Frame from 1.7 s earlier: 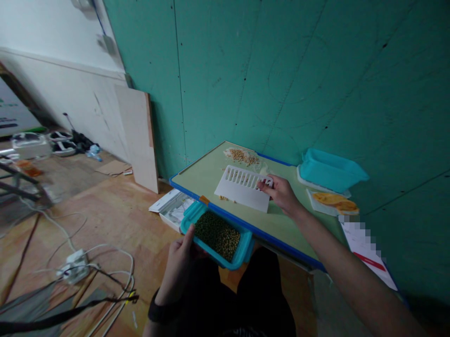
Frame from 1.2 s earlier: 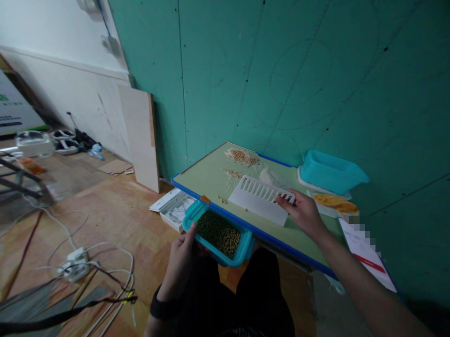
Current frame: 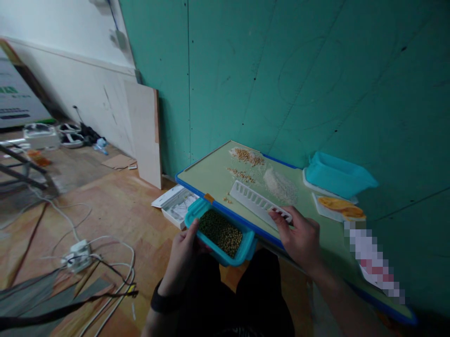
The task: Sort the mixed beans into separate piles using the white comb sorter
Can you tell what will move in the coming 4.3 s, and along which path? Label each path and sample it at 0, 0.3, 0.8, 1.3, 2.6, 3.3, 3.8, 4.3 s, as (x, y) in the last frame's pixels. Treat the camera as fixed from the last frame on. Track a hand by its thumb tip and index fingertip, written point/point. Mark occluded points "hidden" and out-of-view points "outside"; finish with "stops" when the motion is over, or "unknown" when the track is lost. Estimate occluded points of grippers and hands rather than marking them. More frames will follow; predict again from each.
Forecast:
white slotted comb sorter: (259, 206) (251, 205) (253, 198) (250, 206) (254, 194) (276, 182) (259, 163) (250, 166)
right hand: (271, 211)/(272, 215) (264, 211)/(265, 216) (263, 202)/(265, 206) (263, 218)/(259, 216) (264, 211)/(253, 198) (281, 190)/(280, 184) (266, 161)/(265, 161) (258, 163)/(258, 164)

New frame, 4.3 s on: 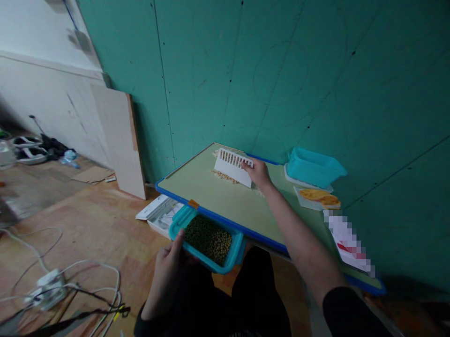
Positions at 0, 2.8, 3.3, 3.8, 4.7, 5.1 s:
white slotted comb sorter: (233, 167) (226, 171) (221, 173) (216, 175) (210, 177) (208, 179)
right hand: (240, 163)/(241, 165) (233, 167)/(234, 168) (229, 169)/(229, 170) (225, 171)/(225, 171) (218, 174)/(219, 175) (217, 175)/(218, 177)

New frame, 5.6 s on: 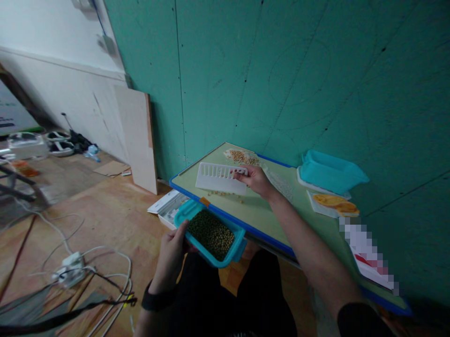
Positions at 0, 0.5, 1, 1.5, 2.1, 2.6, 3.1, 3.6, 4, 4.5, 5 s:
white slotted comb sorter: (221, 179) (221, 181) (221, 183) (227, 190) (236, 195) (256, 207) (258, 226) (263, 209) (252, 211) (231, 211) (270, 197)
left hand: (193, 219)/(191, 240) (192, 220)/(191, 241) (191, 220)/(191, 241) (193, 220)/(192, 242) (194, 223)/(197, 244) (197, 225)/(200, 247) (198, 225)/(200, 246) (196, 224)/(198, 245) (194, 223)/(197, 244) (192, 221)/(194, 243) (195, 223)/(198, 244)
right hand: (231, 175)/(230, 175) (230, 176)/(231, 177) (230, 179)/(231, 180) (236, 190)/(235, 189) (247, 195)/(245, 195) (270, 211)/(266, 210) (276, 231)/(264, 226) (277, 216)/(270, 212) (266, 221)/(258, 216) (245, 216)/(238, 213) (281, 201)/(279, 199)

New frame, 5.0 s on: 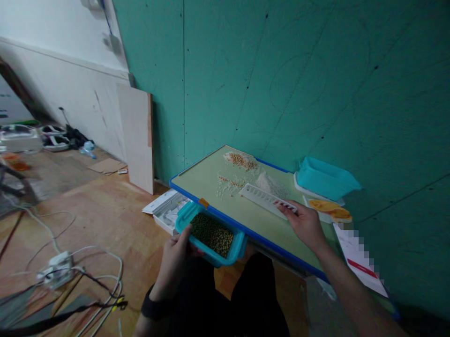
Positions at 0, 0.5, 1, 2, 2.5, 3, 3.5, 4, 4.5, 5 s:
white slotted comb sorter: (268, 201) (257, 210) (235, 218) (273, 185) (264, 185) (260, 187) (256, 188) (254, 189) (250, 191) (249, 191)
right hand: (279, 205)/(277, 203) (270, 216)/(263, 213) (251, 231)/(239, 223) (281, 181)/(282, 188) (274, 182)/(274, 187) (270, 182)/(271, 187) (266, 183)/(267, 187) (265, 183)/(266, 187) (262, 186)/(263, 188) (263, 184)/(263, 188)

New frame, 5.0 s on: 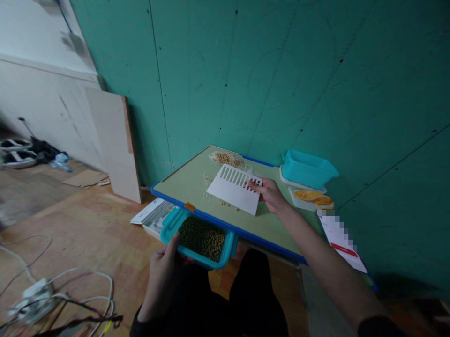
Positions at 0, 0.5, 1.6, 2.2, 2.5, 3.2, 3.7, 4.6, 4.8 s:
white slotted comb sorter: (235, 189) (266, 213) (241, 186) (233, 182) (229, 183) (220, 187) (214, 188) (204, 216) (200, 222)
right hand: (247, 182)/(249, 185) (276, 215)/(276, 219) (249, 187)/(249, 188) (241, 181)/(244, 183) (237, 179)/(240, 182) (229, 182)/(231, 184) (224, 184)/(228, 187) (220, 224)/(210, 220) (223, 231)/(205, 225)

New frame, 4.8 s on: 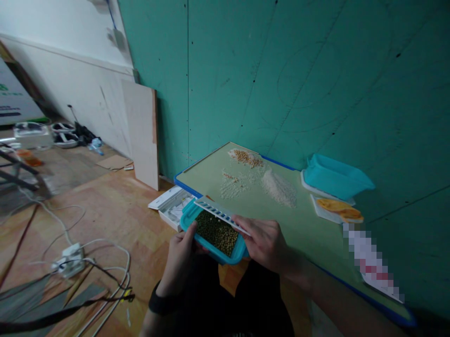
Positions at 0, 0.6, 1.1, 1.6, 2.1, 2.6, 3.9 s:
white slotted comb sorter: (221, 215) (214, 210) (257, 178) (254, 182) (250, 185) (242, 185) (236, 190)
right hand: (243, 227)/(228, 219) (238, 223)/(223, 214) (265, 177)/(267, 183) (263, 180)/(264, 185) (260, 183)/(262, 189) (252, 182)/(254, 187) (247, 186)/(248, 191)

